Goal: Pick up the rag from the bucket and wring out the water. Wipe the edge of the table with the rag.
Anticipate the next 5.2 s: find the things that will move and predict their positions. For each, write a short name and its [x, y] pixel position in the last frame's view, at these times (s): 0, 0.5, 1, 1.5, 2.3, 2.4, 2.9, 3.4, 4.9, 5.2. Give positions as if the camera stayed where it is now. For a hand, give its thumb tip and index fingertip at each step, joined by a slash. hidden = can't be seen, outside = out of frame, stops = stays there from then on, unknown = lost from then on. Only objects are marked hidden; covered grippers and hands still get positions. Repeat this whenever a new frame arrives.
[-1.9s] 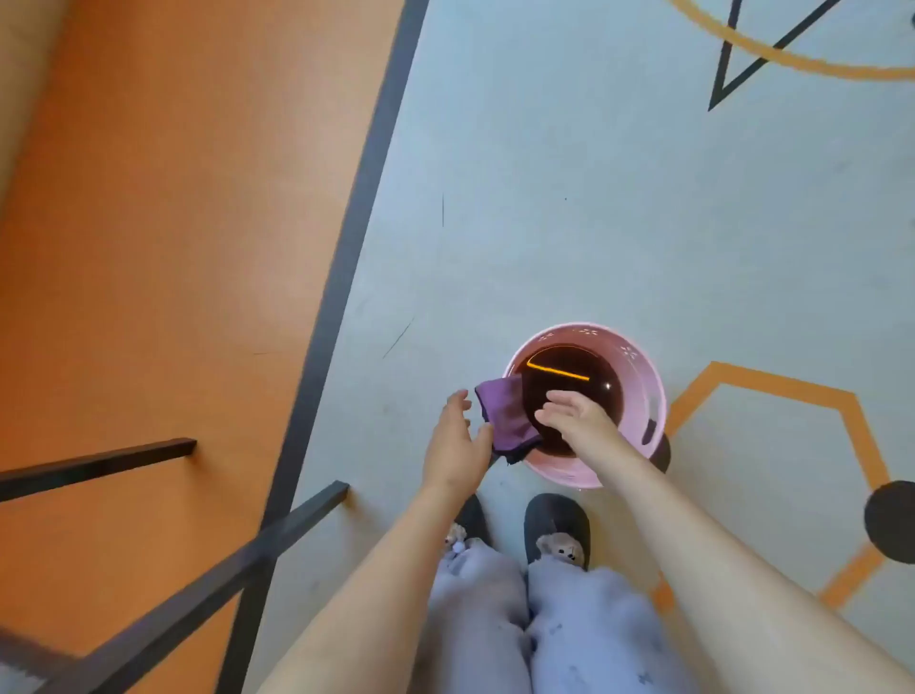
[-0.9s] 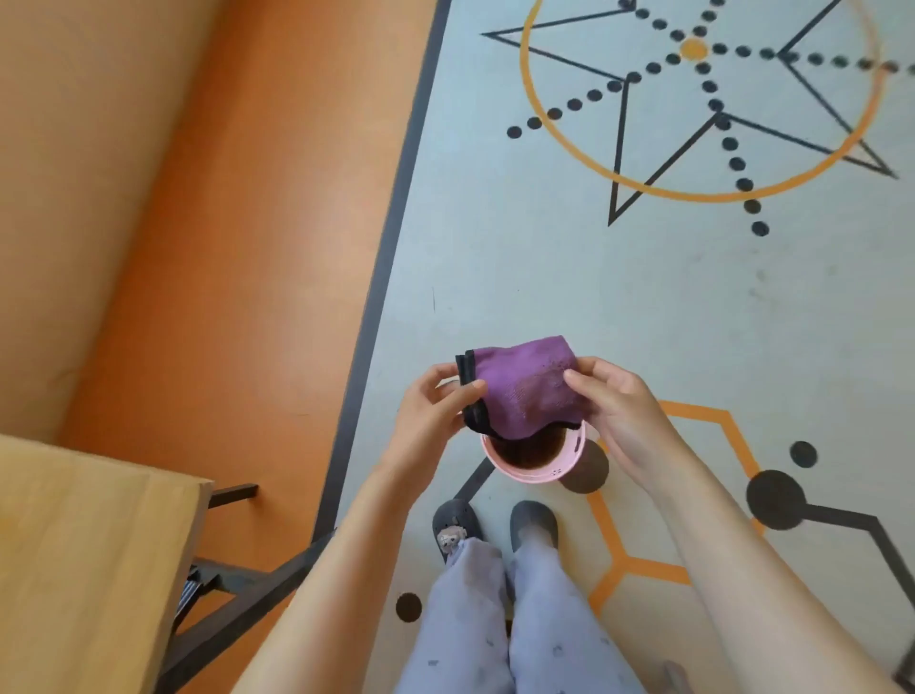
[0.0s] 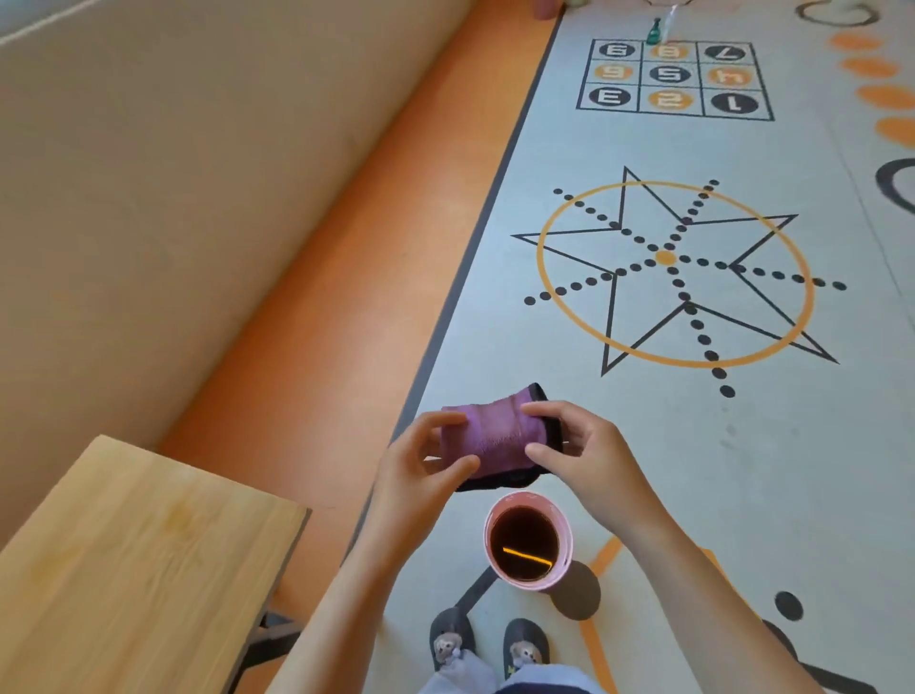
purple rag with black trim: [500, 436] [466, 455] [294, 545] outside hidden hidden hidden hidden hidden hidden
left hand: [479, 459]/[467, 415] [446, 449]/[444, 451] [305, 542]/[287, 546] outside unknown
right hand: [527, 442]/[519, 408] [486, 439]/[499, 442] [306, 563]/[304, 544] outside unknown

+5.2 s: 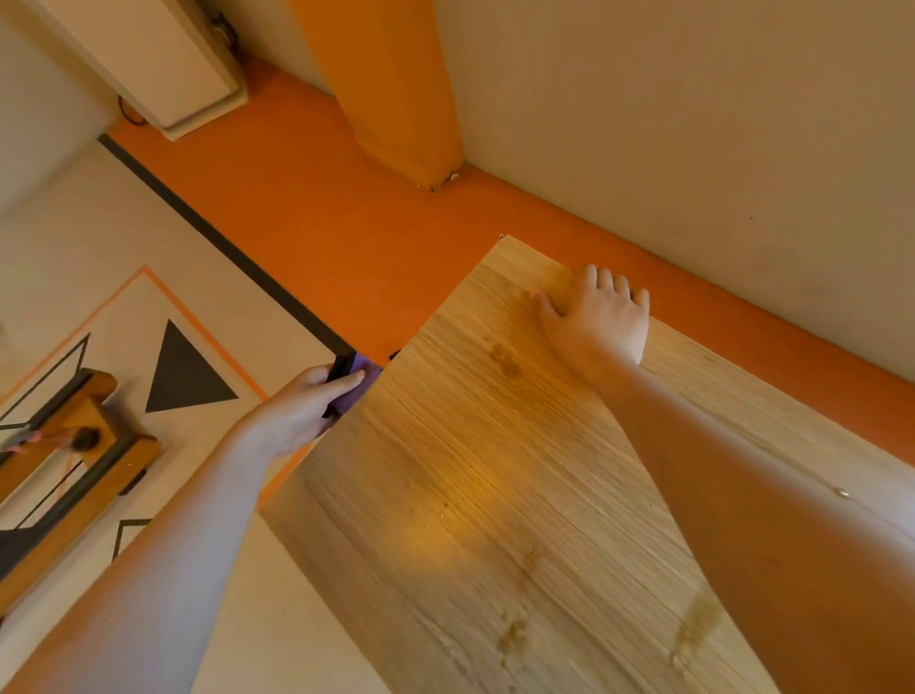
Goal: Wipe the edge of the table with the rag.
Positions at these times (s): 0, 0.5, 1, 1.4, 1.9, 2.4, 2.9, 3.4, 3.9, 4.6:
purple rag with black trim: [355, 382] [371, 363] [265, 481] [247, 531] [299, 589] [265, 554] [344, 680] outside [353, 678] outside
left hand: [366, 375]/[377, 376] [381, 356]/[391, 353] [273, 475]/[291, 467] [248, 519]/[252, 515] [296, 574]/[299, 555] [268, 535]/[271, 530] [349, 661]/[344, 652] outside/[405, 693] [348, 667]/[345, 637] outside
right hand: [540, 289]/[585, 273] [538, 289]/[588, 268] [538, 290]/[592, 268] [543, 287]/[587, 260] [385, 540]/[368, 465] [382, 537]/[367, 467] [380, 543]/[364, 473] [385, 540]/[370, 469] [387, 545]/[371, 473] outside

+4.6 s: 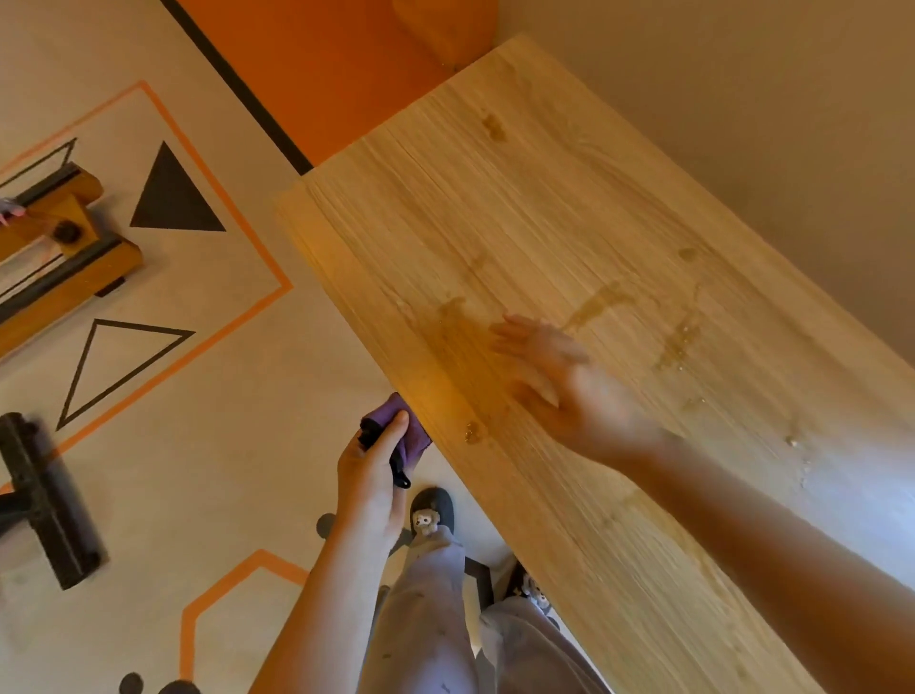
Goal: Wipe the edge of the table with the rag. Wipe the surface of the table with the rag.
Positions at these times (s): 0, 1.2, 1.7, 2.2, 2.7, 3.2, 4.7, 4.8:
purple rag with black trim: [396, 435] [511, 611] [522, 618] [518, 614] outside outside outside outside
left hand: [405, 424]/[403, 409] [526, 591]/[521, 570] [527, 605]/[520, 607] [513, 587]/[536, 534] [515, 582]/[547, 508] [576, 682]/[606, 589] outside outside
right hand: [512, 383]/[497, 341] [557, 533]/[546, 477] [522, 667]/[514, 639] [523, 611]/[517, 598] outside outside outside outside

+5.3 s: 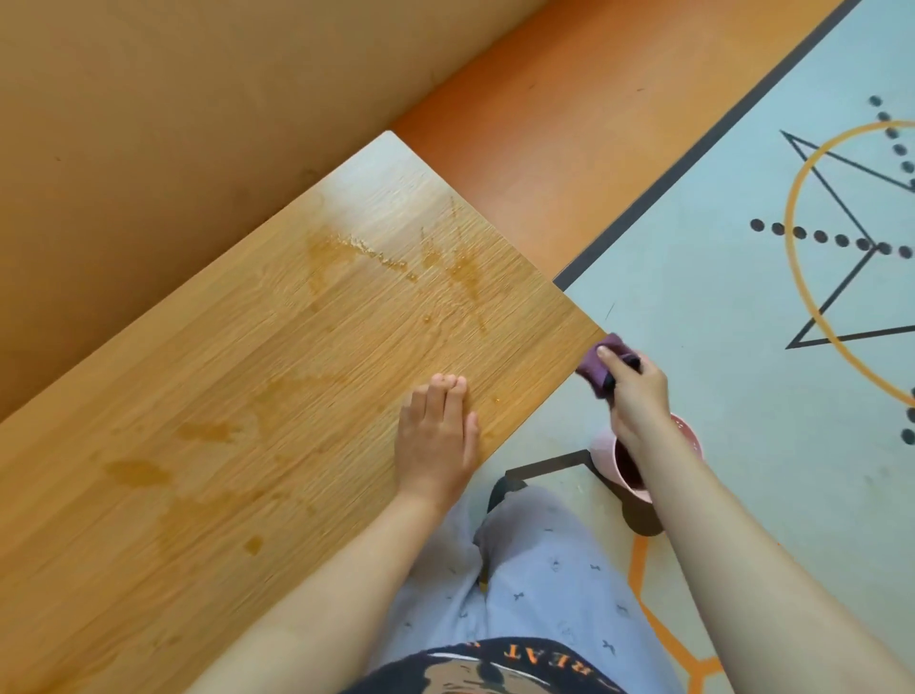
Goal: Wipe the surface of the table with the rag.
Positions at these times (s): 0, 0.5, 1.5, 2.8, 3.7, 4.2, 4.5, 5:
purple rag with black trim: [608, 365] [615, 309] [460, 175] [351, 127] [372, 122] [246, 211] [239, 216] [179, 254]
left hand: [469, 413]/[457, 388] [387, 285]/[367, 277] [384, 287]/[365, 282] [244, 262]/[213, 261] [244, 262]/[222, 262] [246, 263]/[218, 259] [242, 262]/[194, 263] [237, 268]/[156, 263]
right hand: [598, 352]/[604, 352] [601, 308]/[604, 309] [444, 177]/[441, 171] [344, 137]/[340, 135] [371, 136]/[363, 135] [239, 227]/[234, 228] [233, 233]/[233, 236] [174, 275]/[181, 277]

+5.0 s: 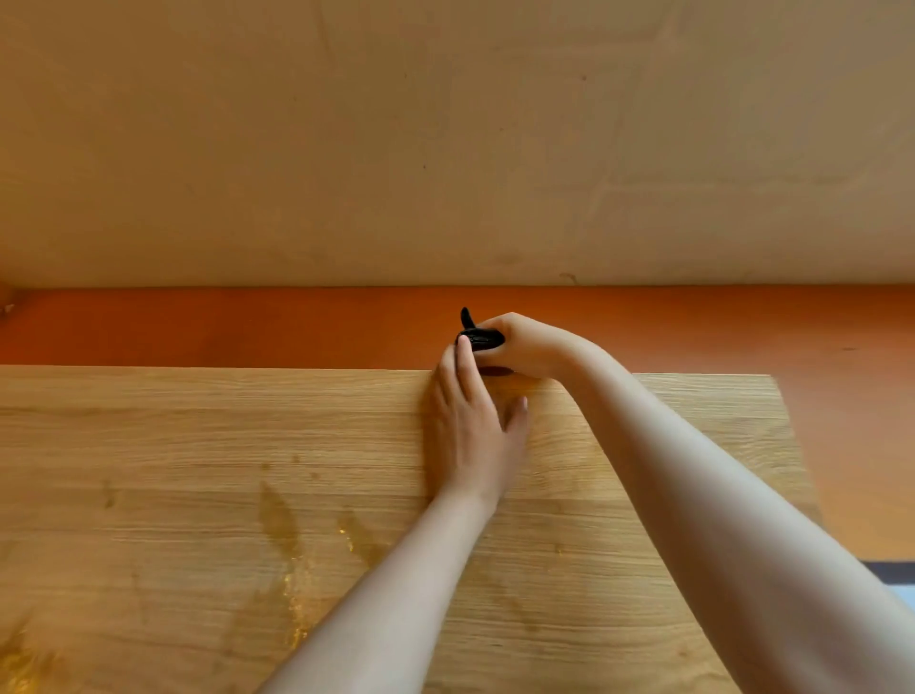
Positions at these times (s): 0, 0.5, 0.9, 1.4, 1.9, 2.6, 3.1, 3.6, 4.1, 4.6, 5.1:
purple rag with black trim: [482, 345] [353, 349] [291, 348] [237, 351] [285, 351] [36, 345] [44, 345] outside outside outside outside
left hand: [520, 398]/[460, 341] [228, 378]/[208, 347] [229, 379]/[223, 374] [231, 378]/[220, 372] [233, 379]/[202, 335] outside outside outside outside outside outside
right hand: [462, 359]/[465, 363] [333, 358]/[336, 348] [272, 359]/[278, 352] [221, 358]/[235, 349] [266, 361]/[269, 351] [6, 354]/[37, 342] [23, 361]/[43, 354] outside outside outside outside

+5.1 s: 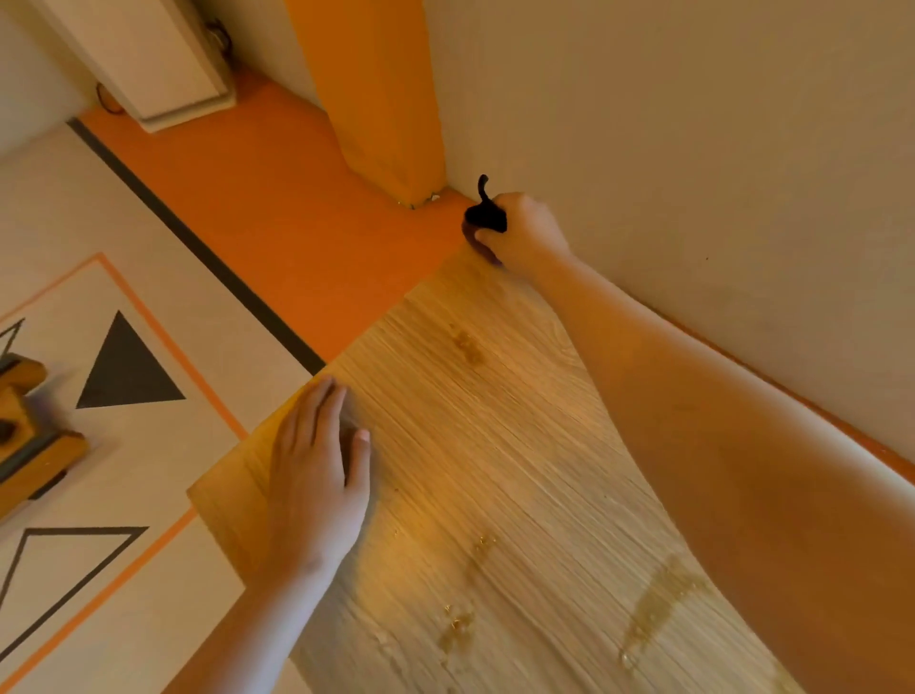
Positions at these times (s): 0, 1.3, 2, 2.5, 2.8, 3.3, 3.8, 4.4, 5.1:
purple rag with black trim: [483, 226] [391, 359] [480, 316] [445, 357] [445, 366] [443, 363] [437, 350] [461, 310] [298, 388]
left hand: [363, 427]/[344, 386] [345, 426]/[307, 386] [344, 427]/[308, 387] [345, 428]/[306, 387] [345, 430]/[306, 388] [346, 429]/[307, 389] [345, 429]/[306, 389] [343, 427]/[307, 389] [292, 518]/[211, 501]
right hand: [485, 229]/[486, 205] [389, 365]/[382, 347] [470, 321]/[466, 302] [424, 370]/[441, 348] [447, 394]/[467, 336] [440, 383]/[460, 326] [414, 356]/[448, 324] [453, 296]/[469, 288] [283, 376]/[306, 351]

